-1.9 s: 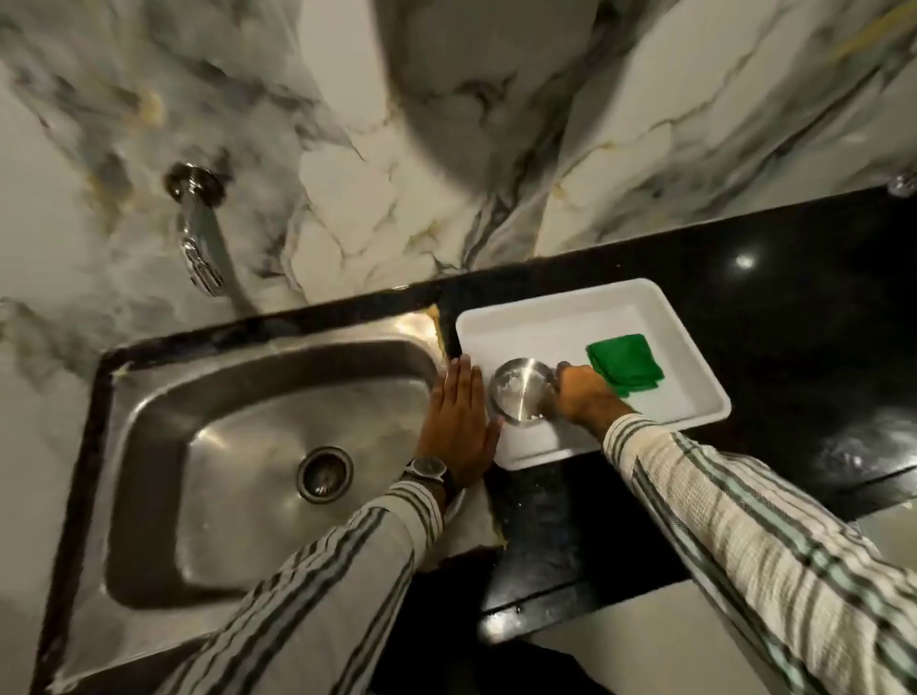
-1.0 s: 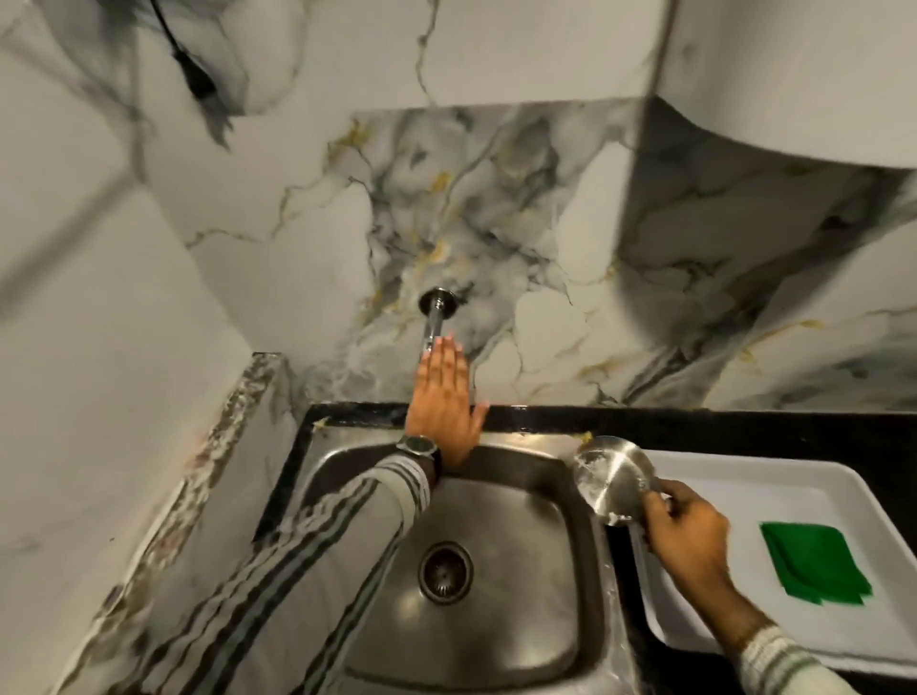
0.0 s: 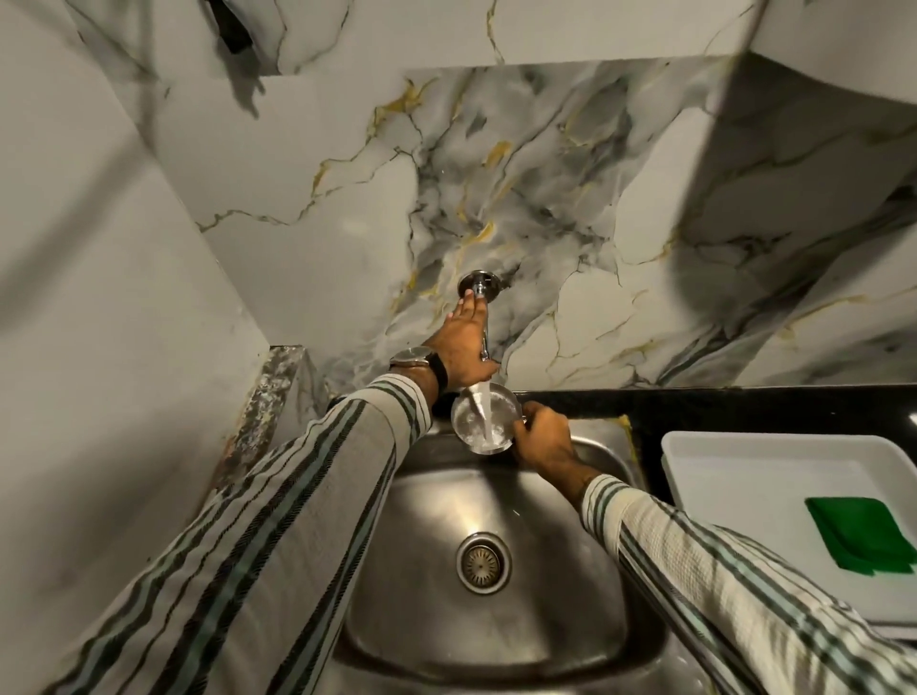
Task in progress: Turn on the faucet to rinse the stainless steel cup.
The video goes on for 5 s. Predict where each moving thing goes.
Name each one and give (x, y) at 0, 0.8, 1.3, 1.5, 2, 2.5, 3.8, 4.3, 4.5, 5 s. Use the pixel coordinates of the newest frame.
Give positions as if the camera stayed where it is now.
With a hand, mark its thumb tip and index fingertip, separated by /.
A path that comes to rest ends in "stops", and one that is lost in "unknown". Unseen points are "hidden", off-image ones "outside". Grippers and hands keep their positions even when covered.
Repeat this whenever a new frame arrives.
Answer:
stainless steel cup: (486, 418) (493, 433) (487, 442) (491, 440) (523, 462) (538, 467) (537, 451) (527, 406) (520, 400) (596, 449)
left hand: (495, 364)/(477, 293) (492, 365)/(476, 293) (493, 364)/(479, 291) (497, 363)/(477, 291) (503, 358)/(475, 295) (503, 357)/(475, 295) (505, 359)/(477, 296) (506, 357)/(477, 295) (507, 357)/(477, 296) (554, 354)/(504, 296)
right hand: (519, 419)/(518, 420) (524, 429)/(527, 429) (518, 436)/(520, 437) (522, 435)/(525, 439) (559, 463)/(559, 478) (578, 474)/(570, 492) (573, 446)/(572, 420) (576, 410)/(549, 387) (566, 409)/(544, 383) (634, 426)/(636, 418)

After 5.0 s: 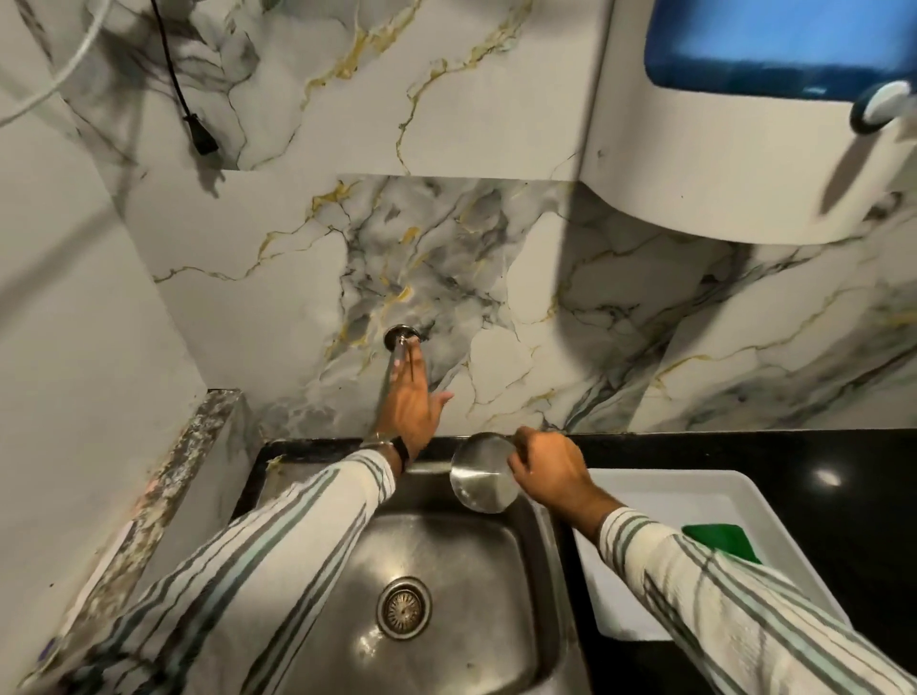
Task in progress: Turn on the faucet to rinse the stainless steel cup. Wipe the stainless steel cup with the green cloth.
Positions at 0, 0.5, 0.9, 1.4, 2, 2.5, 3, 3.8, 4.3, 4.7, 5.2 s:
stainless steel cup: (486, 471) (591, 473) (615, 492) (613, 498) (572, 483) (521, 497) (501, 452) (493, 475) (492, 441) (504, 461) (512, 427)
green cloth: (722, 543) (722, 543) (715, 550) (739, 534) (584, 468) (519, 497) (510, 470) (501, 471) (514, 479) (510, 411) (564, 439)
left hand: (452, 390)/(412, 342) (575, 461)/(569, 481) (600, 476)/(592, 506) (594, 479)/(592, 507) (559, 442)/(551, 478) (505, 447)/(492, 490) (491, 420)/(468, 447) (489, 437)/(475, 457) (473, 430)/(466, 449) (481, 445)/(486, 426) (477, 426)/(479, 423)
right hand: (514, 450)/(519, 445) (627, 462)/(621, 470) (697, 537)/(722, 528) (741, 532)/(758, 535) (602, 494)/(604, 464) (541, 493)/(498, 481) (508, 469)/(501, 449) (522, 496)/(516, 464) (523, 476)/(497, 466) (528, 444)/(504, 397) (546, 438)/(568, 402)

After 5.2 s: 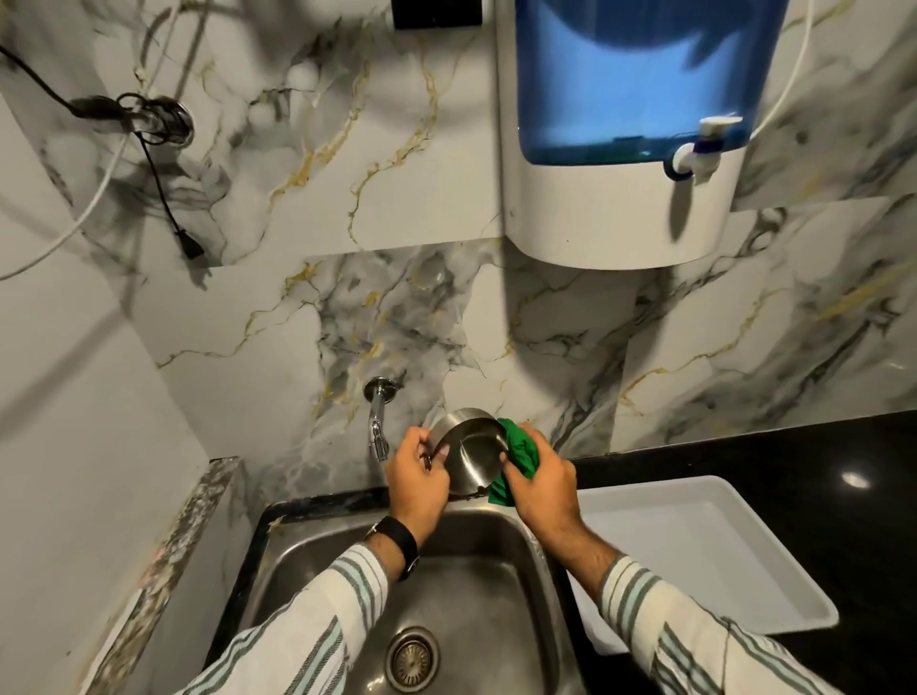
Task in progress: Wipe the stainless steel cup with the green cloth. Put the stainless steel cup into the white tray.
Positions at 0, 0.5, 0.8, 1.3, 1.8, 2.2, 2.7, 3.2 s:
stainless steel cup: (468, 451) (476, 462) (475, 448) (476, 456) (481, 425) (473, 449) (540, 491) (592, 519)
green cloth: (516, 456) (480, 424) (520, 438) (494, 423) (496, 501) (604, 547) (704, 545) (717, 569)
left hand: (439, 455)/(437, 451) (449, 432)/(457, 417) (435, 450)/(446, 434) (453, 447)/(466, 437) (458, 436)/(457, 426) (449, 455)/(447, 460) (516, 494)/(512, 496) (571, 522)/(569, 521)
right hand: (499, 457)/(517, 423) (493, 456)/(486, 404) (502, 453)/(523, 425) (507, 453)/(502, 399) (470, 496)/(476, 483) (607, 551)/(595, 547) (722, 554)/(709, 543) (729, 563)/(751, 550)

